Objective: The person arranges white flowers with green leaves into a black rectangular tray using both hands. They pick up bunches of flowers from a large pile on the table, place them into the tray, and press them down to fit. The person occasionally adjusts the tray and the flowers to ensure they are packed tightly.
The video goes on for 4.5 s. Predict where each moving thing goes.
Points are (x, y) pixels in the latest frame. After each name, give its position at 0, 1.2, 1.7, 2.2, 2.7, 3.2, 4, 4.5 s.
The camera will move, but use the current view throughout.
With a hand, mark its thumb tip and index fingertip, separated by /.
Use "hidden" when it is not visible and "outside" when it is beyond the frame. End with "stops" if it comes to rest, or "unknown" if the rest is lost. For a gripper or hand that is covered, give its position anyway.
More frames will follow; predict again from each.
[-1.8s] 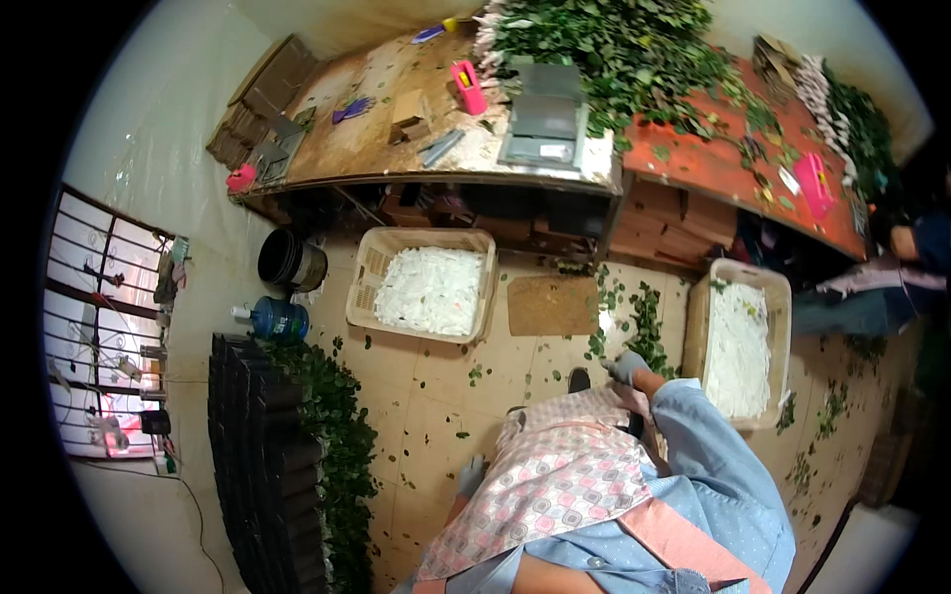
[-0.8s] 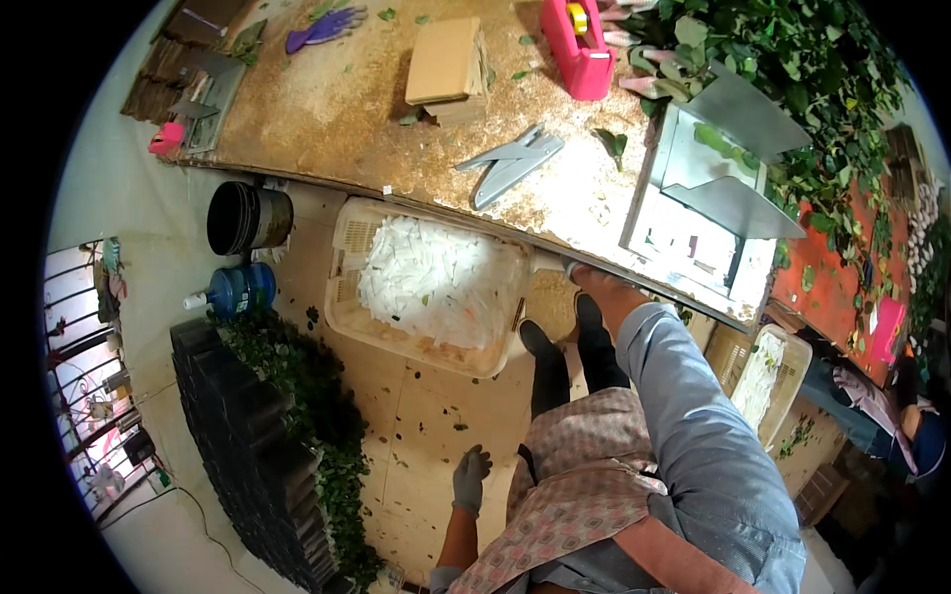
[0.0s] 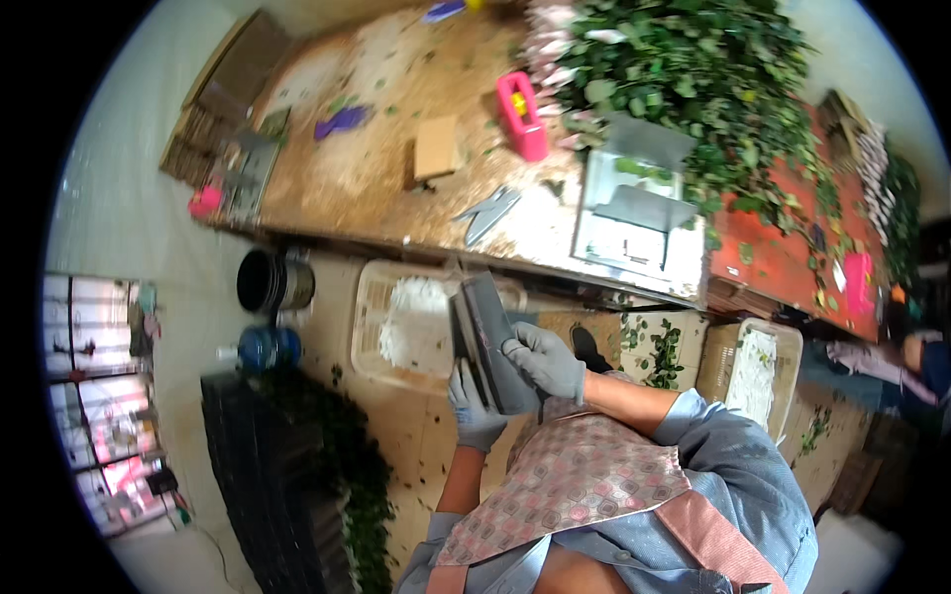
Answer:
black corrugated wrapping sheet: (490, 345) (812, 251) (685, 180) (642, 173) (639, 206) (629, 216) (636, 174) (628, 148)
left hand: (508, 395)/(466, 363) (636, 312)/(629, 294) (661, 222)/(663, 193) (594, 219)/(600, 200) (584, 235)/(590, 227) (571, 234)/(577, 227) (569, 230)/(579, 220) (613, 174)/(621, 167)
right hand: (507, 343)/(500, 347) (904, 310)/(913, 284) (739, 140)/(738, 134) (667, 129)/(658, 95) (717, 256)/(715, 250) (723, 210)/(723, 211) (673, 120)/(677, 101) (668, 128)/(673, 125)

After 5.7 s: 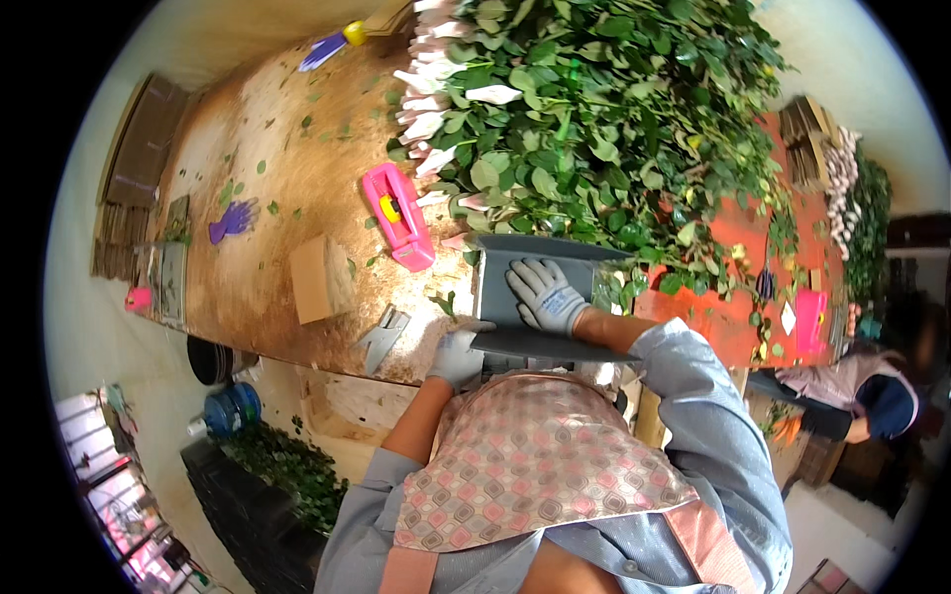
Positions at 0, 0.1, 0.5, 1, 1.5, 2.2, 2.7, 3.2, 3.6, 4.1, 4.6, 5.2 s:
black corrugated wrapping sheet: (528, 300) (530, 294) (522, 291) (534, 297) (538, 307) (555, 297) (544, 301) (537, 296) stops
small brown cardboard piece: (311, 279) (311, 279) (311, 279) (311, 279) (311, 279) (311, 279) (311, 279) (311, 279) (311, 279) (306, 272) (355, 258) (505, 293)
left hand: (484, 344)/(490, 332) (481, 340)/(486, 328) (465, 333)/(474, 322) (475, 297)/(486, 287) (524, 347)/(537, 330) (563, 271)/(575, 248) (607, 256)/(592, 251) (533, 242)/(521, 234) (466, 248)/(444, 209) (326, 291)/(280, 286) (377, 284)/(352, 261) (484, 308)/(487, 299)
right hand: (523, 310)/(512, 274) (517, 308)/(509, 271) (507, 312)/(500, 268) (504, 316)/(495, 275) (505, 314)/(495, 273) (505, 323)/(495, 291) (503, 323)/(493, 284) (507, 318)/(498, 276) (514, 319)/(507, 278) unknown

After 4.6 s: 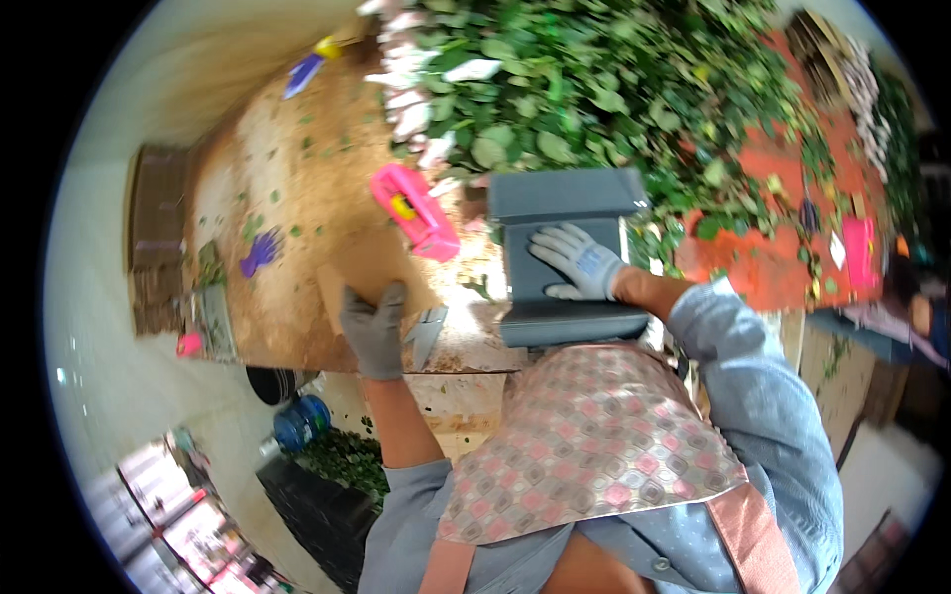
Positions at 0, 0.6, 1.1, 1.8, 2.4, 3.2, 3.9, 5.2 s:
small brown cardboard piece: (371, 270) (535, 271) (540, 267) stops
pair of leafy pale roses: hidden hidden hidden hidden (648, 176) (643, 74) (643, 255) (641, 266)
white foam net bud sleeve: hidden hidden hidden hidden hidden (434, 107) (521, 264) (421, 337)
white foam net bud sleeve: hidden hidden hidden hidden hidden (449, 53) (526, 240) hidden
left hand: (400, 290)/(373, 272) (519, 288)/(521, 278) (500, 316)/(519, 288) (527, 287)/(532, 271) (514, 293)/(530, 273) (523, 288)/(539, 265) (513, 292)/(516, 284) (425, 365)/(420, 356)
right hand: (551, 292)/(534, 248) (544, 271)/(543, 270) (551, 258)/(562, 260) (549, 252)/(559, 247) (645, 207)/(633, 156) (747, 108)/(752, 49) (663, 259)/(658, 232) (541, 297)/(531, 288)

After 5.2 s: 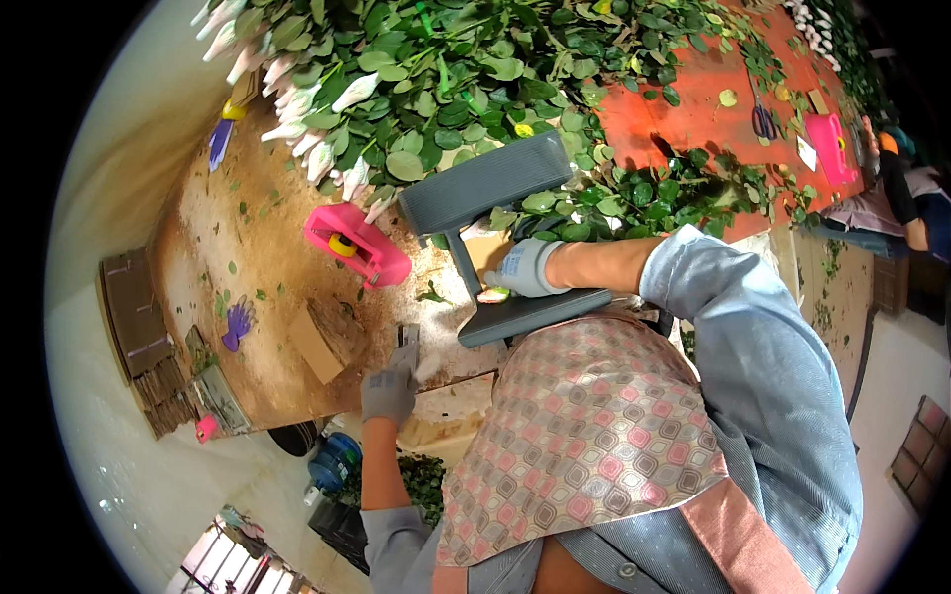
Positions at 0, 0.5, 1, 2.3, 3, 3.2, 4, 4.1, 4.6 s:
pale rose with leafy stem: (443, 62) (443, 62) (443, 62) (443, 62) (443, 62) (443, 62) (443, 62) (443, 62) (471, 49)
left hand: (416, 382)/(409, 374) (500, 348)/(487, 303) (520, 333)/(514, 299) (434, 317)/(431, 306) (529, 343)/(519, 285) (526, 346)/(516, 287) (525, 335)/(513, 272) stops
right hand: (507, 285)/(495, 279) (511, 286)/(498, 281) (515, 291)/(503, 287) (514, 265)/(492, 256) (510, 270)/(509, 263) (506, 272)/(499, 268) (631, 235)/(638, 215) (629, 224)/(632, 212) (472, 35)/(464, 18)

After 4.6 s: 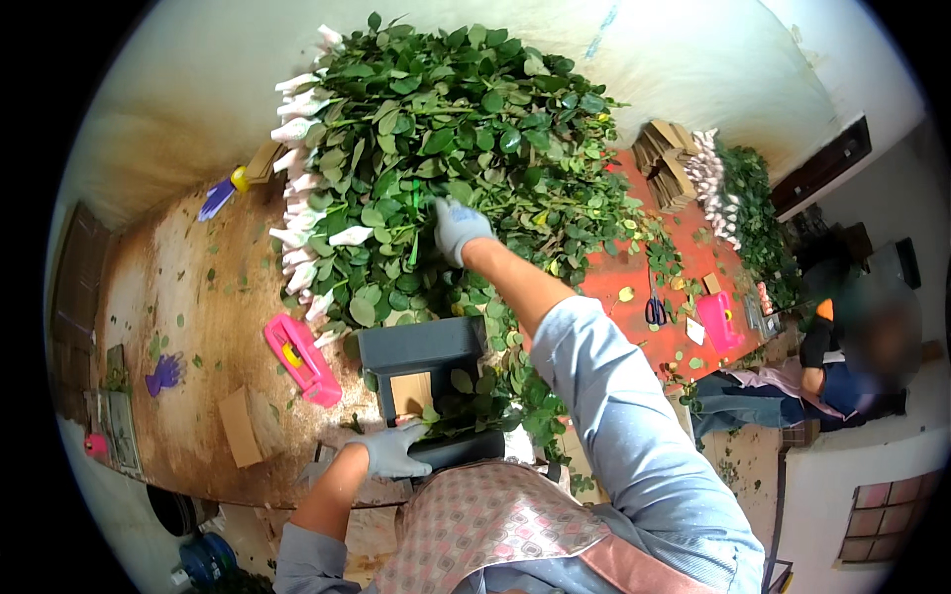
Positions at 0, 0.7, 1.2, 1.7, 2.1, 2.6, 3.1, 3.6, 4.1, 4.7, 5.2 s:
pale rose with leafy stem: (438, 235) (468, 345) (499, 389) stops
pale rose with leafy stem: hidden hidden hidden hidden hidden hidden hidden (435, 233) (450, 248) (475, 226) (510, 367)
white foam net bud sleeve: (351, 236) (342, 401) (411, 399) (397, 409) (398, 408) (360, 412) (320, 415) stops
white foam net bud sleeve: hidden hidden hidden hidden hidden hidden hidden hidden hidden (289, 293) (399, 383)
left hand: (430, 473)/(422, 424) (430, 467)/(423, 422) (429, 472)/(421, 427) (427, 475)/(418, 429) (392, 416)/(387, 404) (357, 429)/(353, 418) (392, 437)/(409, 424) (393, 438)/(409, 425) (395, 439)/(409, 428) (398, 434)/(414, 422) (404, 433)/(417, 421)
right hand: (441, 222)/(440, 204) (483, 338)/(474, 318) (499, 392)/(497, 386) (422, 408)/(412, 402) (423, 404)/(412, 397) (424, 409)/(407, 400) (423, 407)/(413, 400) (443, 228)/(442, 214) (462, 259)/(461, 243) (543, 238)/(517, 214) (553, 370)/(546, 361)

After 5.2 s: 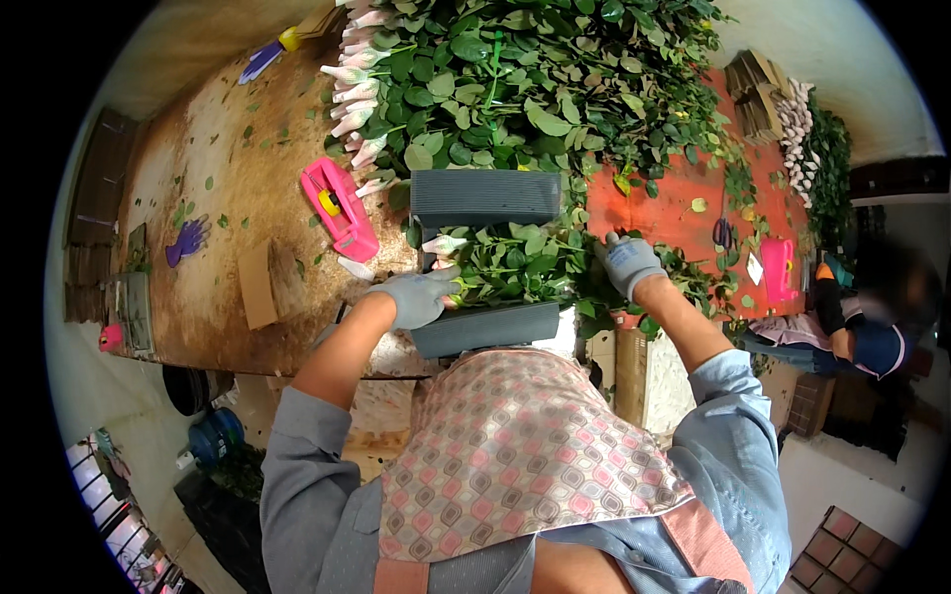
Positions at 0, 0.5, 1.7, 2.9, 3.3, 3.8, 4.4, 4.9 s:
pale rose with leafy stem: (565, 249) (549, 251) (543, 252) (559, 248) stops
pale rose with leafy stem: hidden hidden hidden hidden (487, 122) (506, 109) outside (606, 121)
white foam net bud sleeve: (443, 245) (436, 248) (419, 264) hidden hidden hidden hidden hidden
left hand: (441, 299)/(457, 288) (433, 302)/(453, 292) (386, 285)/(385, 285) (433, 303)/(445, 280) (437, 303)/(446, 280) (446, 302)/(450, 276) (452, 301)/(457, 269) (451, 297)/(457, 269)
right hand: (613, 261)/(607, 250) (447, 255)/(449, 237) (460, 250)/(455, 245) (440, 164)/(431, 141) (491, 124)/(487, 113) (520, 110)/(512, 100) outside (663, 112)/(638, 78)

